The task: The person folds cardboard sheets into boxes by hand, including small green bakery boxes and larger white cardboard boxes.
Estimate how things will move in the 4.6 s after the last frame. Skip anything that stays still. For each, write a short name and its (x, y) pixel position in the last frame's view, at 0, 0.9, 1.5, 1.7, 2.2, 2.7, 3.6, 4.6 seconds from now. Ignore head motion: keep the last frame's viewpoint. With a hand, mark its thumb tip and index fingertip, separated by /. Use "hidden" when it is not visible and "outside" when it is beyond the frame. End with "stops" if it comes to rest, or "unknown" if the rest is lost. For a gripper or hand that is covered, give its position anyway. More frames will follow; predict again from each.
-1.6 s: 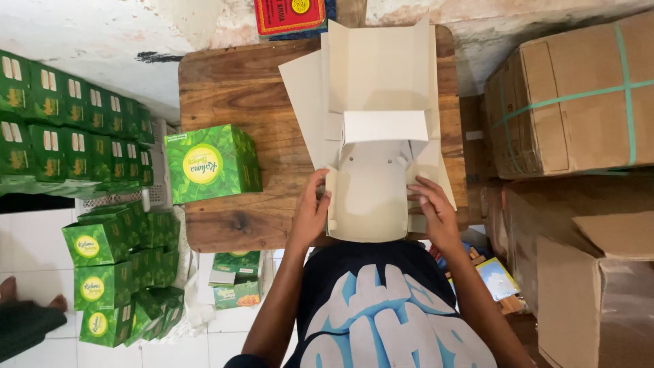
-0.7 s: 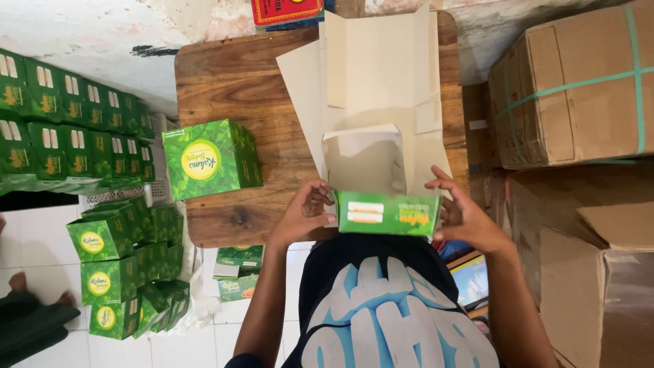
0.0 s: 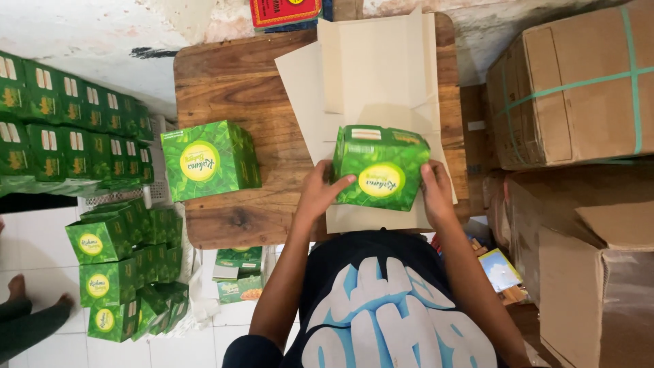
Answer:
green bakery box: (379, 169) (377, 176) (342, 171) (296, 165) (192, 177) (193, 172) (200, 158) (200, 158)
cardboard box blank, white inside and green outside: (376, 87) (376, 87) (376, 87) (376, 87) (376, 87) (376, 87) (376, 87) (389, 133)
left hand: (357, 180)/(340, 166) (351, 171)/(340, 147) (318, 170)/(306, 147) (270, 171)/(256, 149) (167, 180)/(158, 161) (170, 174)/(166, 159) (169, 170)/(161, 160) (344, 177)/(336, 173)
right hand: (424, 164)/(419, 163) (411, 160)/(415, 146) (372, 167)/(383, 146) (338, 162)/(346, 136) (238, 163)/(252, 139) (240, 159)/(249, 141) (266, 149)/(274, 132) (436, 169)/(453, 154)

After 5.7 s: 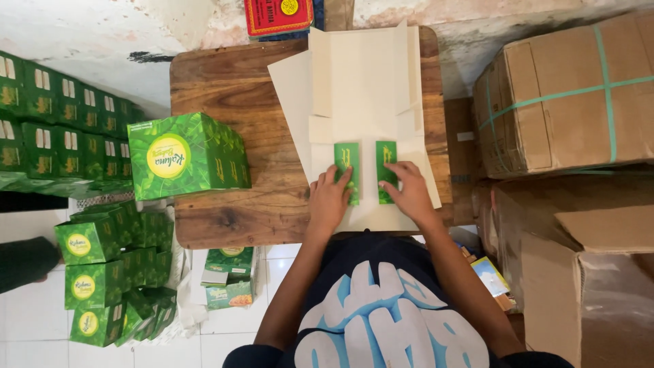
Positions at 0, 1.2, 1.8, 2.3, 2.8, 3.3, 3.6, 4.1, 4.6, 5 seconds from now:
left hand: (351, 192)/(352, 171) (341, 217)/(322, 196) (338, 228)/(322, 193) (332, 236)/(324, 234) (344, 231)/(337, 225) (335, 193)/(319, 193) (331, 182)/(326, 194) (334, 184)/(328, 197) (337, 181)/(333, 191) (338, 183)/(335, 183)
right hand: (381, 185)/(383, 165) (401, 207)/(416, 196) (401, 222)/(415, 189) (403, 229)/(409, 215) (398, 227)/(403, 213) (401, 191)/(418, 180) (400, 179)/(401, 181) (396, 171)/(417, 170) (342, 202)/(342, 189) (347, 192)/(343, 180)

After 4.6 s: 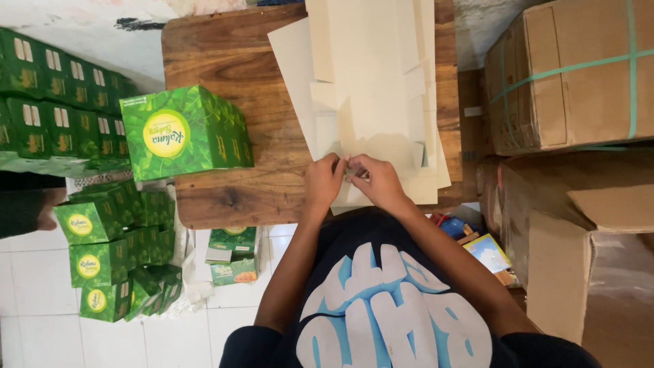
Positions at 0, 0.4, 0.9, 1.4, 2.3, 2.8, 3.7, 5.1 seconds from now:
left hand: (345, 160)/(340, 170) (346, 163)/(342, 163) (336, 166)/(333, 161) (343, 160)/(335, 153) (350, 162)/(336, 156) (354, 161)/(338, 156) (351, 164)/(339, 159) (355, 167)/(345, 169)
right hand: (350, 182)/(350, 168) (355, 171)/(351, 159) (358, 169)/(353, 158) (361, 169)/(354, 159) (356, 165)/(356, 158) (358, 163)/(357, 158) (360, 165)/(358, 160) (356, 160)/(353, 158)

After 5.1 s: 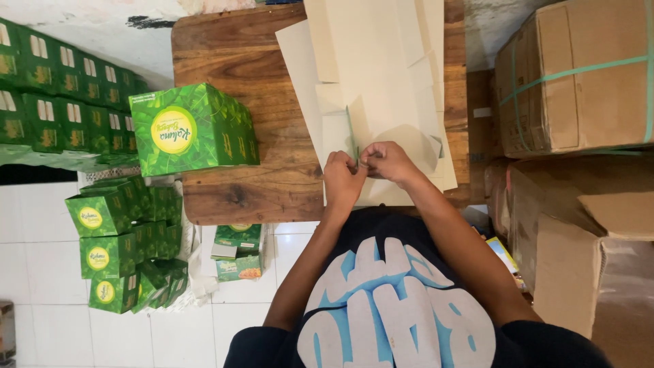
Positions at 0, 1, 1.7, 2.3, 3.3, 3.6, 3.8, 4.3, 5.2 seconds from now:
left hand: (363, 166)/(353, 169) (413, 180)/(398, 165) (403, 154)/(399, 152) (405, 154)/(400, 150) (412, 160)/(406, 156) (409, 160)/(405, 156) (405, 160)/(408, 159) (407, 171)/(409, 168) (412, 173)/(414, 168)
right hand: (363, 160)/(360, 157) (434, 151)/(436, 144) (414, 155)/(414, 153) (405, 154)/(408, 155) (413, 160)/(415, 159) (415, 162)/(413, 161) (411, 175)/(416, 166) (416, 175)/(418, 174) (417, 176)/(424, 179)

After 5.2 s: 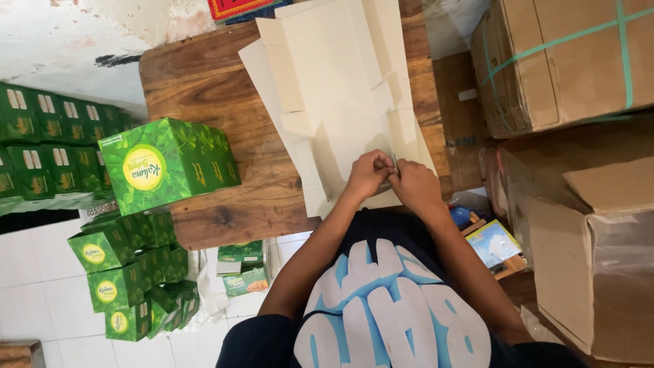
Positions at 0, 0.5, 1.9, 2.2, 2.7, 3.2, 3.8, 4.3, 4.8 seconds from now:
cardboard box blank, white inside and green outside: (340, 104) (336, 103) (334, 101) (331, 102) (318, 103) (314, 105) (313, 101) (319, 114) (330, 137)
left hand: (392, 171)/(394, 166) (387, 163)/(395, 167) (370, 107)/(366, 117) (367, 105)/(364, 112) (357, 108)/(355, 110) (357, 104)/(352, 111) (360, 110)/(361, 104) (365, 116)/(362, 110) (367, 123)/(363, 112)
right hand: (394, 175)/(402, 177) (392, 169)/(402, 175) (387, 70)/(383, 64) (383, 93)/(383, 88) (380, 103)/(377, 97) (373, 108)/(373, 105) (370, 107)/(372, 103) (372, 112)/(374, 107) (374, 115)/(374, 109)

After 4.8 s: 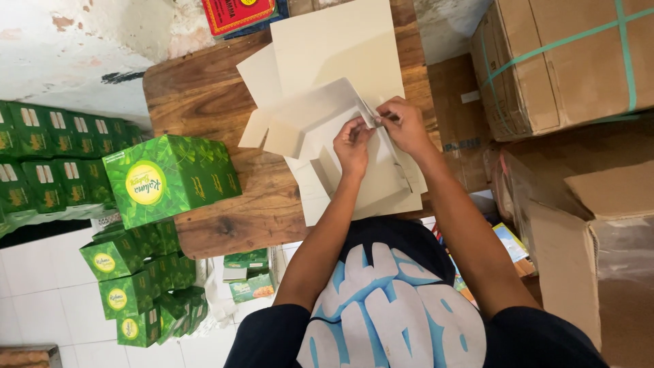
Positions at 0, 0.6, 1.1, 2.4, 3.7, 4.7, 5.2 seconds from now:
cardboard box blank, white inside and green outside: (333, 143) (334, 147) (334, 141) (330, 126) (335, 127) (340, 133) (340, 133)
left hand: (370, 129)/(365, 118) (372, 133)/(371, 123) (376, 129)/(372, 122) (369, 130)/(371, 127) (377, 123)/(376, 120) (379, 128)/(380, 126) (376, 130)/(378, 125)
right hand: (376, 121)/(376, 115) (378, 126)/(380, 121) (383, 129)/(383, 123) (376, 125)/(383, 125) (390, 130)/(382, 123) (385, 130)/(392, 134) (383, 130)/(390, 133)

